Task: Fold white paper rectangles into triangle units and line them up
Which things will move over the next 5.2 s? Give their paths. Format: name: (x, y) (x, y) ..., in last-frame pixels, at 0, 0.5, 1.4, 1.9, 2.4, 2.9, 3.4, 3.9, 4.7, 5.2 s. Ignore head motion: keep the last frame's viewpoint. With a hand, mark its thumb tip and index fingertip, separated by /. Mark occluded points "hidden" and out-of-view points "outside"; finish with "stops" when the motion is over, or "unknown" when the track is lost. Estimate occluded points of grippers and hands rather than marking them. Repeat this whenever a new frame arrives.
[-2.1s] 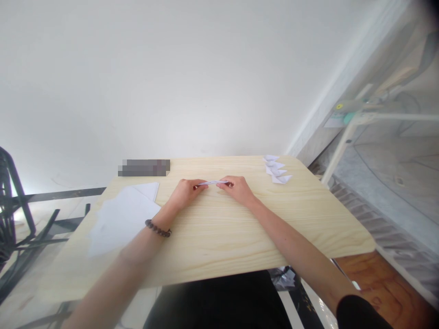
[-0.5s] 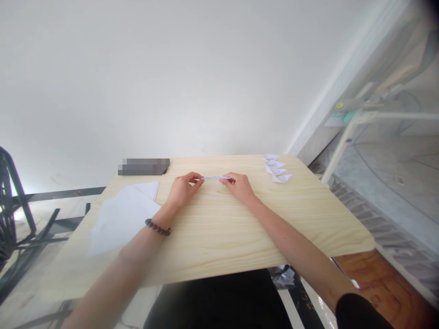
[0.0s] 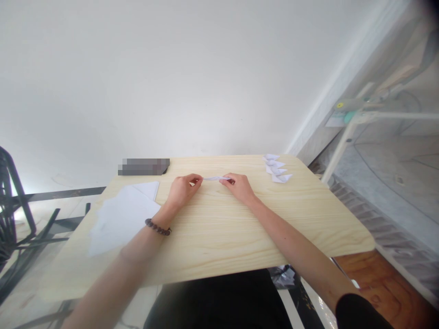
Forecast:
folded white paper unit: (213, 179) (213, 179) (212, 180) (211, 183) (212, 186) (213, 185) (213, 187) stops
left hand: (202, 182)/(203, 181) (202, 181)/(202, 180) (203, 182)/(202, 181) (206, 186)/(207, 186) (204, 188)/(207, 187) (207, 189)/(211, 189) (208, 189)/(211, 186) (211, 191)/(211, 188) stops
right hand: (222, 181)/(221, 182) (222, 182)/(221, 182) (222, 182)/(219, 185) (219, 186)/(216, 183) (220, 187)/(217, 186) (220, 185)/(217, 185) (218, 186)/(215, 186) (216, 190)/(214, 186) stops

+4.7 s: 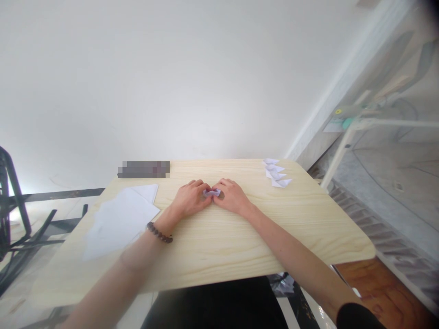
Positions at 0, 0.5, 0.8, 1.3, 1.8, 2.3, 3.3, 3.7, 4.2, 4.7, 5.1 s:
left hand: (211, 197)/(210, 194) (211, 197)/(210, 193) (212, 197)/(210, 193) (208, 192)/(206, 187) (201, 189)/(206, 191) (199, 189)/(207, 188) (210, 195)/(211, 191) (211, 196)/(211, 191) (211, 197)/(212, 191) (211, 197)/(211, 190) (209, 193)/(209, 186)
right hand: (215, 196)/(213, 193) (215, 196)/(213, 193) (215, 196)/(213, 192) (217, 194)/(217, 190) (221, 189)/(217, 189) (220, 188)/(217, 188) (213, 196)/(212, 191) (214, 196)/(212, 191) (214, 197)/(213, 192) (214, 197)/(212, 191) (219, 193)/(216, 187)

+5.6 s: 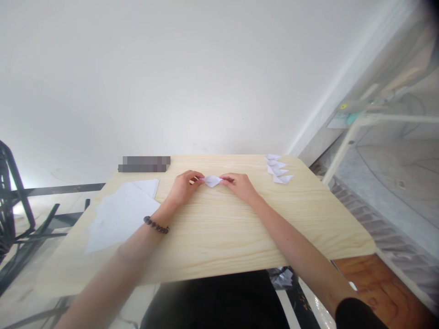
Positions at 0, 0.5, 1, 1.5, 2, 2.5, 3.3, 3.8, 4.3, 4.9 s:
folded white paper unit: (212, 181) (213, 180) (213, 180) (212, 182) (213, 183) (213, 180) (217, 179) (228, 179) (268, 179) (288, 189)
left hand: (204, 181)/(205, 180) (205, 181)/(203, 180) (203, 181)/(204, 181) (204, 181)/(205, 182) (204, 182)/(206, 183) (204, 180)/(205, 181) (205, 181)/(205, 181) (208, 186)/(210, 185) (219, 196)/(221, 185) (220, 196)/(221, 185)
right hand: (223, 182)/(219, 180) (225, 178)/(222, 179) (225, 178)/(223, 178) (223, 180)/(221, 181) (222, 181)/(220, 182) (224, 178)/(221, 178) (230, 178)/(227, 178) (241, 177)/(238, 180) (280, 178)/(278, 180) (302, 189)/(300, 190)

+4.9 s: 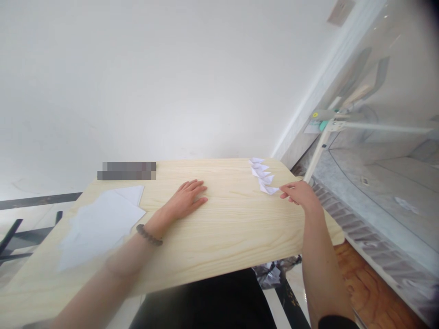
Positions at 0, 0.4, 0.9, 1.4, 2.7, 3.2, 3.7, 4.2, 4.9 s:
white rectangular paper sheet: (108, 219) (108, 219) (108, 219) (108, 219) (111, 220) (113, 220) (112, 217) (149, 204) (188, 194)
right hand: (282, 190)/(281, 191) (278, 188)/(279, 192) (282, 185)/(283, 188) (269, 182)/(269, 182) (196, 191)/(194, 191) (196, 191)/(194, 191) (196, 191)/(194, 191) (198, 191)/(195, 191) (199, 190)/(201, 194)

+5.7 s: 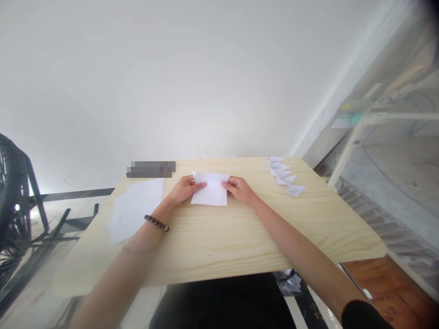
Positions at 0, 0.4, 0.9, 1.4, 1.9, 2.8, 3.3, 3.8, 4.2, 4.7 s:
white rectangular paper sheet: (211, 188) (210, 191) (212, 190) (212, 191) (213, 192) (212, 192) (212, 191) (212, 191) (212, 192) (215, 198)
left hand: (206, 184)/(208, 182) (200, 174)/(210, 178) (210, 184)/(211, 182) (210, 184)/(212, 182) (210, 184)/(212, 183) (211, 185)/(212, 182) (211, 185)/(212, 182) (211, 185)/(213, 183) (211, 183)/(212, 184) (215, 187)/(215, 187)

